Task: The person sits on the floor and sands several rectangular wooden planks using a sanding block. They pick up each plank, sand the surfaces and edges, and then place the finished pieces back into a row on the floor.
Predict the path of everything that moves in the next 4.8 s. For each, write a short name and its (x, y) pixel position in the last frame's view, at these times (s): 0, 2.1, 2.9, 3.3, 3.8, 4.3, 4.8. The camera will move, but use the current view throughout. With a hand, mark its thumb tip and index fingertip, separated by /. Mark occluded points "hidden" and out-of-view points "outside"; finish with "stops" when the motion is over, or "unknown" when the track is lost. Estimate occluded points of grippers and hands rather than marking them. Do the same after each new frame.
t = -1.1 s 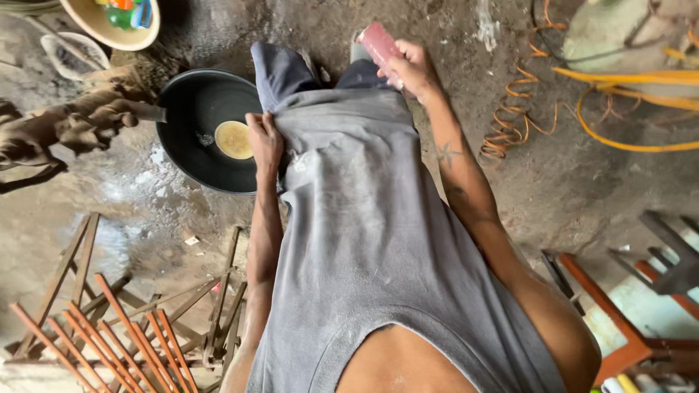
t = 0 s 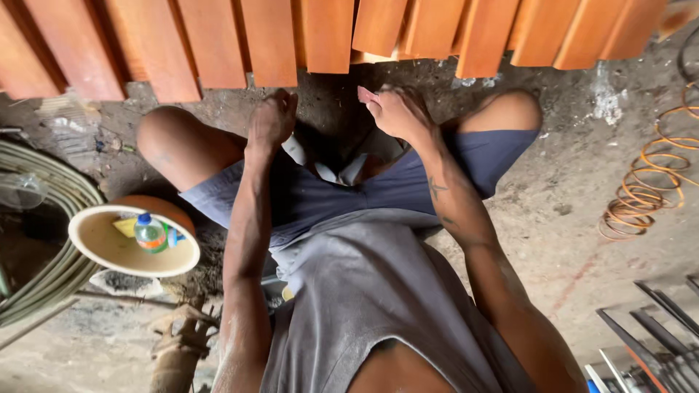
red sandpaper sheet: (366, 96) (321, 150) (310, 144) (318, 123) hidden hidden hidden
orange wooden plank with white patch: (379, 24) (379, 24) (379, 24) (379, 24) (379, 24) (379, 24) (326, 85)
left hand: (297, 101)/(289, 108) outside (277, 228)/(286, 224) (256, 190)/(268, 184) (286, 200)/(283, 188) (336, 163)/(293, 141) (328, 154)/(294, 142)
right hand: (371, 103)/(381, 103) (322, 152)/(320, 158) (307, 153)/(311, 148) (318, 130)/(317, 133) (310, 113)/(311, 106) (308, 113)/(306, 90) (299, 118)/(303, 83)

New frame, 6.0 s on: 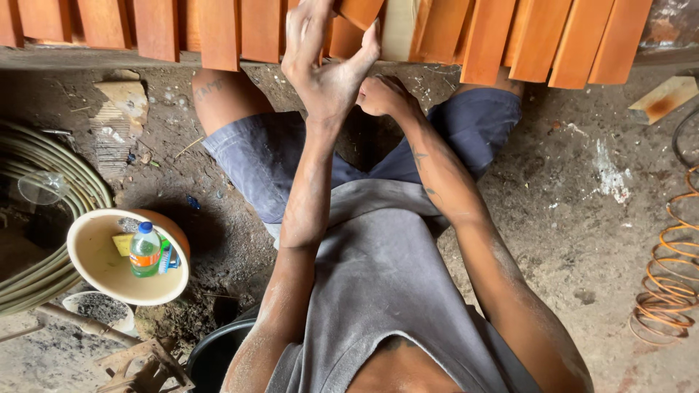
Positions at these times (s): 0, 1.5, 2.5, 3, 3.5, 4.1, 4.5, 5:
red sandpaper sheet: hidden (357, 118) (361, 112) (358, 120) (349, 103) (356, 90) (357, 115) (355, 110)
orange wooden plank with white patch: (358, 11) outside outside outside outside outside outside outside
left hand: (368, 29)/outside (289, 75)/(283, 38) (257, 87)/(252, 40) (78, 60)/outside (72, 41)/outside (199, 58)/outside (232, 91)/(138, 14) (277, 89)/(232, 24)
right hand: (357, 93)/(360, 92) (361, 122)/(353, 125) (365, 114)/(356, 118) (354, 123)/(349, 129) (353, 103)/(346, 108) (357, 97)/(351, 102) (361, 119)/(353, 122) (352, 103)/(352, 107)

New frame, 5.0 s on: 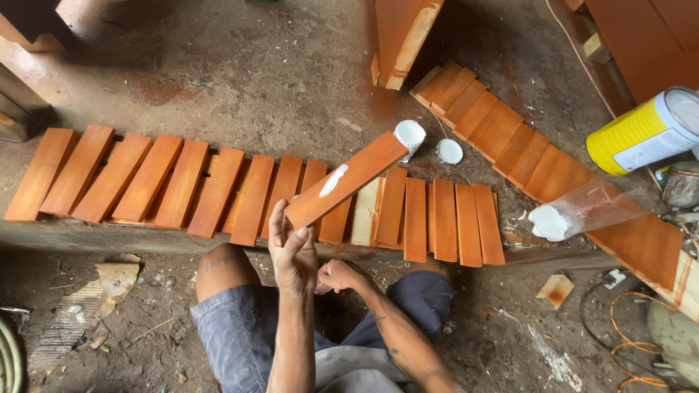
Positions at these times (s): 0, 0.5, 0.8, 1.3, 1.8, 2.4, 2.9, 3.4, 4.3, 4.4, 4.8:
red sandpaper sheet: (322, 283) (322, 273) (314, 267) hidden hidden (375, 286) (408, 261) (358, 260) (374, 261) (373, 260) (362, 244)
orange wooden plank with white patch: (344, 180) (338, 194) (317, 216) (364, 224) (370, 229) stops
plain orange wooden plank: (335, 218) (335, 218) (335, 218) (335, 218) (335, 218) (344, 230) (349, 225) (380, 201) (374, 206) (374, 206) (359, 216)
left hand: (305, 233)/(283, 202) (320, 234)/(298, 213) (314, 238)/(295, 215) (367, 249)/(352, 226) (326, 241)/(347, 260) (338, 248)/(345, 256) (336, 273)/(331, 276) (304, 258)/(340, 255) (365, 255)/(362, 225) (364, 255)/(361, 224) (357, 258)/(343, 229)
right hand: (321, 277)/(320, 281) (311, 269)/(298, 269) (319, 272)/(305, 257) (332, 300)/(325, 291) (335, 298)/(331, 296) (385, 296)/(378, 280) (415, 284)/(418, 259) (362, 306)/(356, 269) (377, 290)/(382, 241) (376, 283)/(382, 241) (357, 291)/(368, 249)

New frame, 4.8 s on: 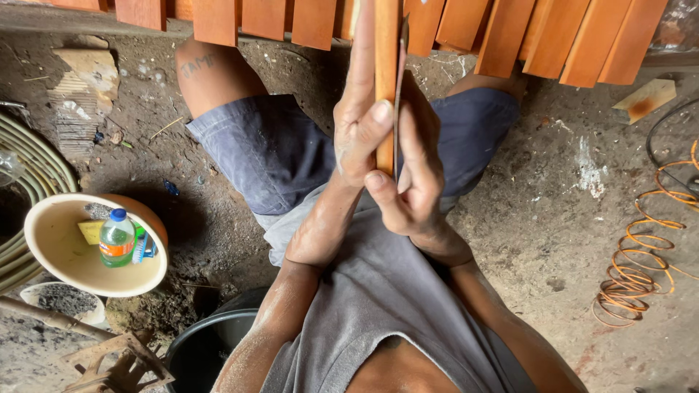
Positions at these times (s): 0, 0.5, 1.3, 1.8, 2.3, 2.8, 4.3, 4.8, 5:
red sandpaper sheet: (401, 82) (432, 94) (373, 107) (419, 63) (408, 47) (581, 57) (414, 29) (348, 120) (347, 117)
plain orange wooden plank: (386, 66) (381, 75) (381, 52) (361, 121) (357, 106) (370, 83) (367, 86) (377, 54) (368, 90)
left hand: (386, 112)/(370, 30) (385, 109)/(379, 32) (338, 65)/(372, 4) (366, 68)/(391, 33) (359, 68)/(383, 32) (338, 57)/outside (345, 67)/(379, 30) (332, 73)/(359, 15) (346, 74)/(373, 18)
right hand: (382, 170)/(410, 95) (420, 132)/(426, 88) (397, 139)/(363, 125) (426, 117)/(397, 87) (425, 92)/(398, 75) (564, 88)/(637, 3) (401, 95)/(382, 72) (362, 148)/(339, 131) (396, 82)/(373, 56)

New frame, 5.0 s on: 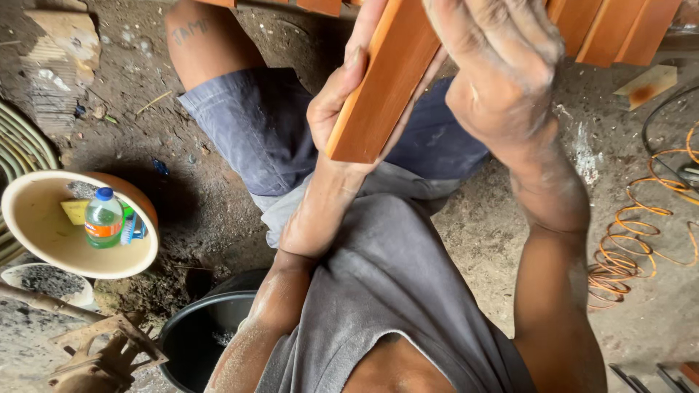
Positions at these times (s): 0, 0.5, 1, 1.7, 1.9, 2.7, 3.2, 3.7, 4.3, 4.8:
red sandpaper sheet: (352, 105) (352, 95) (366, 85) (353, 92) (373, 36) (485, 129) (476, 85) (461, 109) (453, 117) (439, 117)
plain orange wooden plank: (388, 71) (352, 27) (357, 29) (349, 28) (371, 99) (355, 64) (364, 54) (368, 30) outside outside
left hand: (352, 60)/(381, 2) (314, 78)/(333, 2) (331, 88)/(331, 3) (321, 73)/outside (356, 84)/(360, 12) (308, 48)/(338, 30) (338, 33)/outside (334, 36)/(356, 4) (323, 43)/(363, 11) (328, 28)/outside
right hand: (403, 70)/(382, 41) (372, 151)/(337, 119) (358, 132)/(345, 99) (345, 139)/(341, 104) (391, 74)/(390, 22) (495, 169)/(506, 109) (483, 131)/(490, 78) (468, 144)/(473, 94) (461, 144)/(461, 94) (449, 145)/(446, 110)

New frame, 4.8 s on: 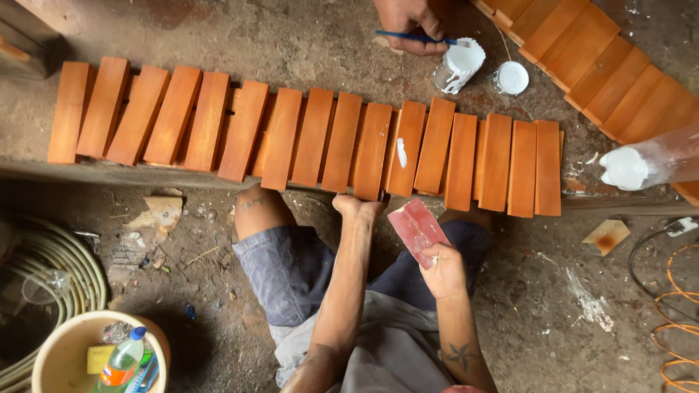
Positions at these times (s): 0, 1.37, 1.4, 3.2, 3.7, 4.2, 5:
red sandpaper sheet: (418, 230) (415, 225) (419, 225) (375, 175) hidden hidden (407, 189)
plain orange wooden plank: (371, 151) (372, 183) (372, 184) (371, 174) (371, 173) (371, 172) (368, 184)
left hand: (341, 181)/(359, 161) (366, 180)/(372, 186) (367, 180)/(372, 185) (372, 183)/(375, 184) (372, 180)/(373, 180) (369, 179)/(373, 181) (351, 198)/(369, 208)
right hand: (429, 250)/(422, 226) (426, 247)/(425, 220) (427, 245)/(426, 218) (380, 175)/(371, 155) unknown

